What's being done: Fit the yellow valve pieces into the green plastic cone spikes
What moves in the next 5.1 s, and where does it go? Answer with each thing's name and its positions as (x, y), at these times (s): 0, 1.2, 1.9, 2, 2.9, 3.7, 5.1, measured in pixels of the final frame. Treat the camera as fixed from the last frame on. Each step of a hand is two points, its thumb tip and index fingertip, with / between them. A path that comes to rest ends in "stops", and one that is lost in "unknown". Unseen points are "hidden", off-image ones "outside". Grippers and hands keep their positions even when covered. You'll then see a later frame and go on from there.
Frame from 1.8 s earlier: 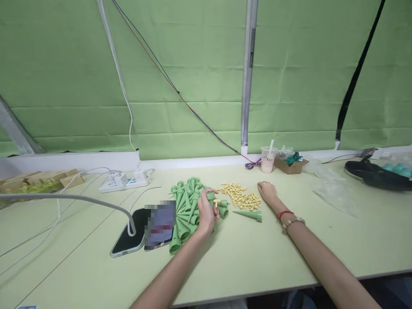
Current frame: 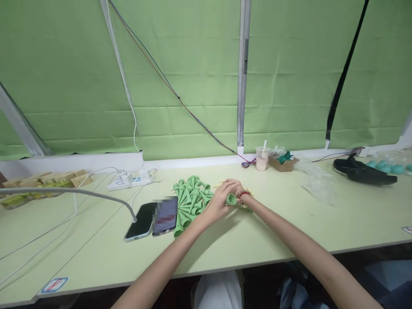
green plastic cone spike: (231, 200) (213, 188) (213, 189) (213, 189) (219, 192) stops
yellow cross-shaped valve piece: hidden hidden (218, 190) (218, 190) (225, 196) (224, 193) hidden
small yellow valve pin: hidden hidden (224, 189) (224, 189) (227, 197) (225, 194) hidden
left hand: (234, 199)/(240, 186) (212, 183)/(219, 193) (210, 183)/(218, 187) (211, 183)/(217, 187) (223, 189)/(224, 190) (222, 188)/(223, 188) (224, 188)/(226, 187)

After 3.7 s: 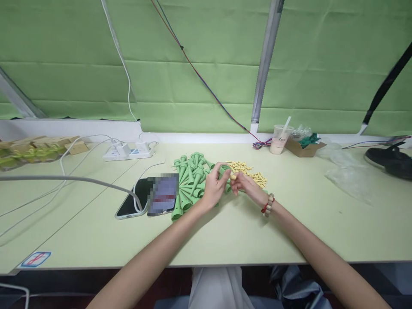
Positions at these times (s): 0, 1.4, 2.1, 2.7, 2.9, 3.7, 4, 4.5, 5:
green plastic cone spike: (224, 174) (226, 174) (226, 175) (228, 175) (228, 176) (260, 157) (279, 170) (281, 168) (288, 171)
green plastic cone spike: (264, 194) (264, 194) (264, 194) (264, 194) (264, 194) (264, 194) (264, 194) (263, 205) (236, 174)
left hand: (232, 170)/(232, 170) (233, 171)/(235, 169) (234, 170)/(236, 172) (233, 172)/(231, 169) (232, 175)/(230, 170) (247, 190)/(249, 174) (260, 212)/(266, 201) (248, 199)/(255, 197) (244, 182)/(239, 176)
right hand: (238, 173)/(234, 189) (232, 177)/(237, 190) (233, 176)/(234, 187) (231, 180)/(233, 190) (232, 178)/(237, 188) (257, 161)/(254, 156) (279, 175)/(273, 169) (272, 175)/(276, 166) (259, 174)/(257, 171)

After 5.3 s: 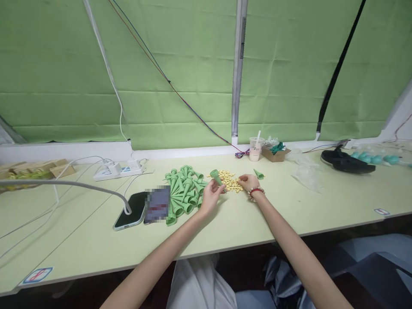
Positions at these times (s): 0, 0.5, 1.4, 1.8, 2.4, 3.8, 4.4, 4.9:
green plastic cone spike: (216, 178) (218, 179) (217, 181) (215, 185) (224, 191) (213, 181) stops
left hand: (225, 184)/(223, 180) (227, 186)/(226, 182) (227, 187)/(223, 179) (226, 190)/(221, 179) (232, 204)/(227, 197) (221, 182)/(220, 178) (225, 186)/(211, 173) (224, 184)/(214, 172)
right hand: (239, 181)/(238, 180) (237, 182)/(234, 180) (237, 169)/(236, 170) (231, 170)/(231, 173) (228, 174)/(227, 172) (230, 171)/(227, 172) (226, 173)/(225, 173) (223, 178)/(221, 177)

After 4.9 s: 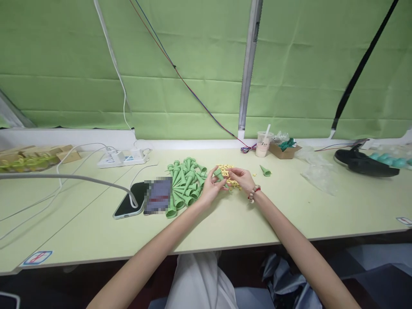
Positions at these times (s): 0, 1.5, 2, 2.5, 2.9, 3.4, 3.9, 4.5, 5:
green plastic cone spike: (219, 175) (220, 173) (218, 171) (221, 171) (222, 169) (223, 172) (199, 178) (195, 182) (198, 181)
yellow cross-shaped valve piece: (227, 171) (227, 175) (225, 171) (228, 173) (229, 173) (218, 176) (208, 178) (205, 181) (204, 182)
left hand: (228, 179)/(218, 165) (224, 180)/(220, 162) (223, 175)/(224, 174) (225, 176)/(226, 174) (225, 176)/(227, 170) (221, 178)/(220, 169) (200, 179)/(204, 177) (196, 181)/(204, 183) (197, 185)/(199, 178)
right hand: (228, 172)/(226, 171) (227, 175)/(226, 174) (225, 174)/(224, 172) (227, 176)/(229, 181) (228, 175)/(229, 184) (227, 171)/(227, 183) (209, 180)/(211, 180) (204, 183)/(206, 188) (208, 175)/(205, 192)

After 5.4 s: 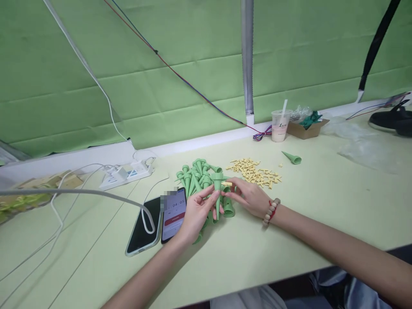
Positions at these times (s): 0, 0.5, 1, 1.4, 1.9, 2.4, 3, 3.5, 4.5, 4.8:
green plastic cone spike: (218, 189) (220, 192) (223, 188) (216, 187) (222, 190) (221, 184) (226, 190) (221, 189) stops
yellow cross-shaped valve piece: (227, 185) (229, 188) (227, 186) (225, 185) (230, 185) (229, 184) (236, 193) (230, 186) (234, 190) (231, 187)
left hand: (222, 192)/(223, 185) (225, 198)/(227, 193) (222, 199)/(224, 189) (221, 191)/(222, 184) (227, 199)/(229, 190) (223, 196)/(225, 189) (226, 202)/(230, 204) (226, 198)/(228, 187) (226, 200)/(230, 192) (225, 198)/(227, 187)
right hand: (227, 193)/(224, 186) (231, 190)/(233, 200) (228, 183)/(238, 196) (226, 192)/(223, 191) (230, 187)/(232, 196) (230, 181)/(228, 198) (229, 181)/(238, 200) (229, 188)/(233, 200) (231, 178)/(238, 198) (230, 180)/(234, 200)

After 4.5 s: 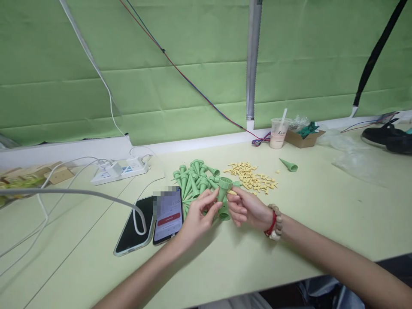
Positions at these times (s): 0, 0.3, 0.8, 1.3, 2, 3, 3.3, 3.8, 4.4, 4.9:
green plastic cone spike: (223, 191) (221, 191) (221, 188) (206, 182) (208, 182) (210, 183) (212, 183) (209, 184) (216, 188) (218, 189)
yellow cross-shaped valve piece: (232, 193) (228, 190) (228, 193) (213, 177) (215, 178) (218, 180) (220, 181) (216, 179) (226, 185) (229, 186)
small yellow valve pin: hidden hidden hidden (253, 195) (253, 195) (253, 195) (251, 194) (235, 179) (235, 183) (233, 187)
left hand: (223, 203)/(227, 195) (222, 201)/(225, 189) (221, 200)/(222, 189) (209, 188)/(202, 176) (211, 189)/(205, 177) (213, 191)/(208, 179) (214, 193)/(209, 181) (215, 192)/(216, 187) (221, 199)/(221, 197) (222, 201)/(225, 197)
right hand: (229, 181)/(236, 202) (228, 183)/(231, 203) (234, 180)/(226, 207) (264, 172)/(259, 170) (264, 176)/(264, 174) (254, 174)/(252, 172) (251, 195)/(250, 192) (232, 182)/(232, 177) (231, 187)/(231, 182) (239, 179)/(233, 196)

